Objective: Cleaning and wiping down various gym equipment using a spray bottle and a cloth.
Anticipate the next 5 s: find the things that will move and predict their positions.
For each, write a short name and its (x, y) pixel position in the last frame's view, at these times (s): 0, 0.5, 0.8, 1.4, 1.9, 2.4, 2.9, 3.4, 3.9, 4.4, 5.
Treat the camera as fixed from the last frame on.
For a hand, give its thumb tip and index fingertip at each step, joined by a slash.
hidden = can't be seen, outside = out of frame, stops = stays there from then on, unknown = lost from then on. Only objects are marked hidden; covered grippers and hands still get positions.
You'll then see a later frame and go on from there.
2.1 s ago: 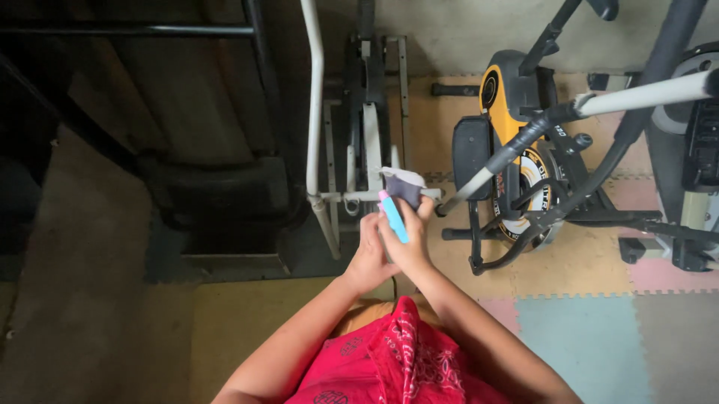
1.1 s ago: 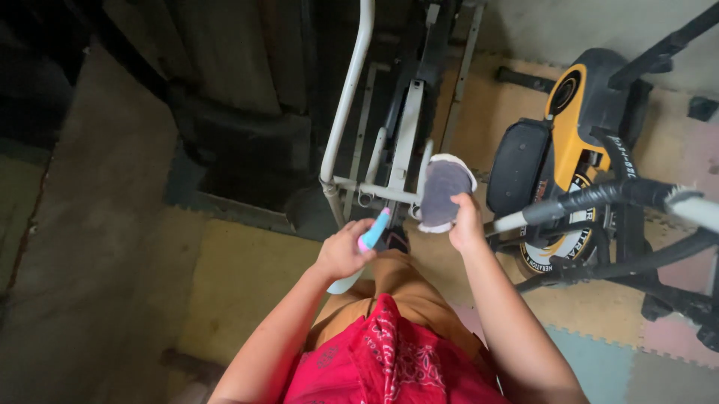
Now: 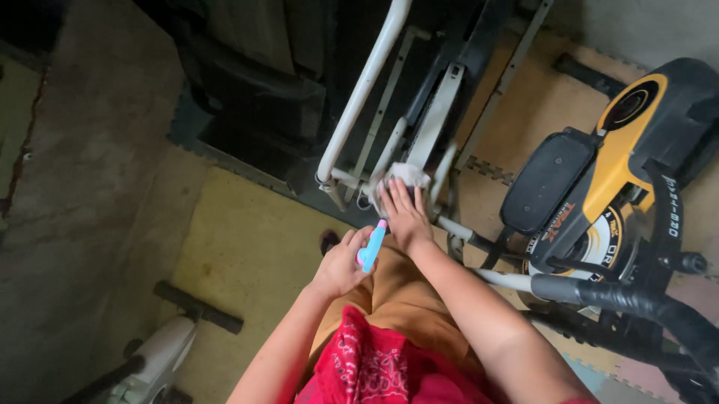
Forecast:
spray bottle with blue and pink nozzle: (368, 250) (365, 245) (343, 241) (309, 252) (307, 223) (323, 192) (323, 183) (325, 208) (358, 198) (371, 168) (370, 167)
gray cloth with white edging: (401, 183) (466, 197) (438, 203) (347, 245) (380, 174) (411, 121) (391, 142) (367, 212) (424, 178) (455, 100) (456, 98)
left hand: (375, 263)/(371, 228) (367, 259)/(371, 221) (340, 260)/(351, 224) (300, 264)/(319, 238) (309, 235)/(324, 206) (329, 196)/(339, 168) (326, 192)/(340, 171) (324, 218)/(339, 194) (364, 209)/(375, 186) (381, 170)/(394, 152) (379, 169)/(391, 153)
right hand: (389, 220)/(387, 188) (442, 208)/(452, 187) (412, 227)/(415, 204) (356, 262)/(354, 245) (353, 193)/(368, 172) (390, 129)/(396, 122) (363, 160)/(371, 148) (373, 221)/(372, 204) (423, 193)/(418, 181) (424, 117)/(430, 96) (427, 116)/(434, 95)

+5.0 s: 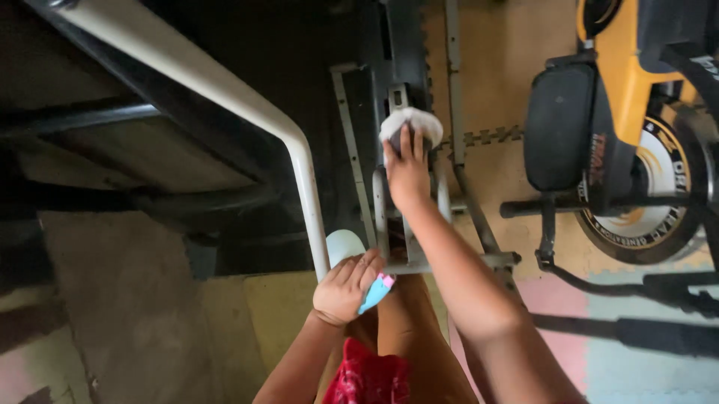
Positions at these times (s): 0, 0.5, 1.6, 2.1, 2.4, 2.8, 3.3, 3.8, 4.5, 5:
spray bottle with blue and pink nozzle: (366, 283) (372, 287) (369, 287) (367, 285) (372, 287) (370, 288) (367, 303) (358, 360) (276, 371) (283, 366)
gray cloth with white edging: (411, 131) (418, 258) (429, 161) (450, 230) (496, 255) (431, 270) (407, 293) (389, 287) (210, 126) (305, 221)
left hand: (376, 277)/(378, 255) (376, 284)/(383, 257) (373, 280)/(379, 256) (367, 280)/(373, 256) (376, 283)/(379, 262) (377, 287)/(378, 261) (375, 297)/(378, 273) (366, 366)/(367, 340) (285, 369)/(278, 349) (293, 370)/(289, 351)
right hand: (394, 165)/(388, 141) (430, 273)/(424, 259) (436, 172)/(431, 157) (436, 257)/(435, 230) (477, 275)/(478, 256) (419, 291)/(421, 269) (410, 282)/(409, 275) (421, 311)/(404, 290) (237, 156)/(170, 132) (315, 250)/(290, 223)

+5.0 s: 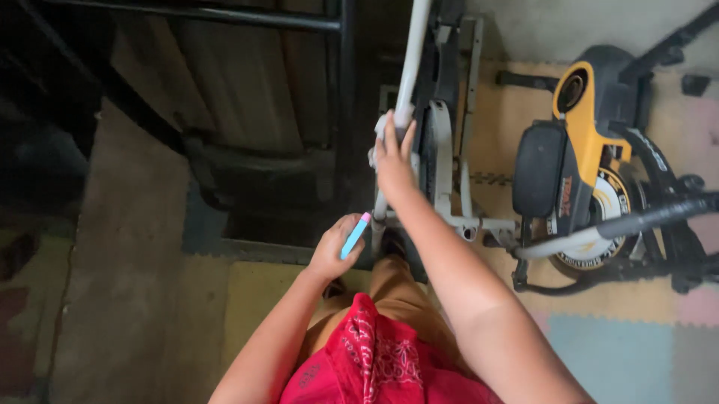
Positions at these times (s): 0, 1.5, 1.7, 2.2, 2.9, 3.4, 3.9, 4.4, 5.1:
spray bottle with blue and pink nozzle: (353, 238) (327, 298) (334, 298) (340, 295) (346, 281) (358, 289) (376, 311) (392, 315) (593, 312)
gray cloth with white edging: (391, 137) (361, 299) (385, 293) (368, 241) (368, 262) (375, 251) (401, 310) (431, 315) outside
left hand: (359, 243)/(361, 225) (327, 310)/(337, 288) (335, 311)/(345, 288) (345, 300)/(351, 278) (352, 285)/(358, 265) (365, 296)/(366, 270) (375, 322)/(383, 305) (387, 330)/(401, 315) (597, 326)/(623, 313)
right hand: (390, 162)/(378, 137) (374, 286)/(362, 283) (393, 279)/(384, 276) (386, 236)/(378, 229) (376, 251)/(372, 245) (386, 247)/(377, 242) (413, 313)/(407, 296) (450, 330)/(439, 310) outside

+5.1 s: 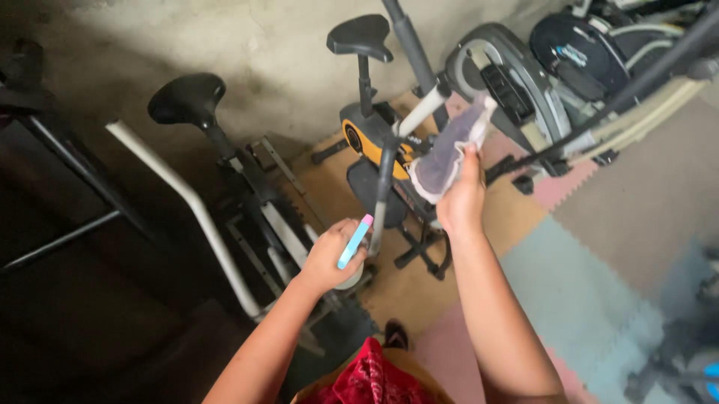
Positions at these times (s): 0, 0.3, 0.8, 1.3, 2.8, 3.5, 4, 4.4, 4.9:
spray bottle with blue and pink nozzle: (353, 248) (384, 201) (388, 192) (388, 181) (340, 295) (422, 396) outside outside (602, 343)
gray cloth with white edging: (452, 151) (413, 116) (404, 120) (396, 174) (363, 283) (457, 399) outside outside (647, 354)
left hand: (361, 254)/(367, 235) (391, 202)/(395, 182) (394, 191)/(398, 174) (398, 186)/(403, 166) (335, 308)/(331, 302) outside/(435, 390) outside outside (604, 352)/(612, 349)
right hand: (469, 151)/(454, 138) (437, 118)/(420, 106) (423, 110)/(413, 96) (387, 188)/(387, 173) (382, 281)/(371, 275) (464, 400)/(453, 375) outside outside (668, 360)/(648, 346)

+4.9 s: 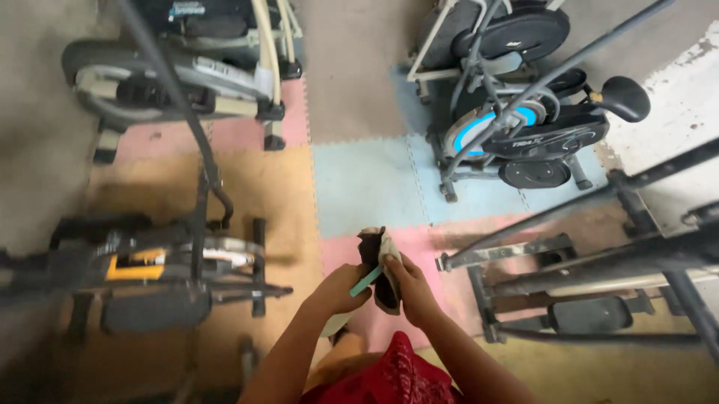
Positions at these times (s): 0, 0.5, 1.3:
spray bottle with blue and pink nozzle: (361, 285) (334, 209) (384, 82)
gray cloth with white edging: (381, 267) (356, 199) (399, 70)
left hand: (366, 291)/(370, 279) (339, 214)/(351, 197) (388, 88)/(394, 76)
right hand: (390, 260)/(379, 257) (370, 190)/(356, 186) (405, 66)/(397, 69)

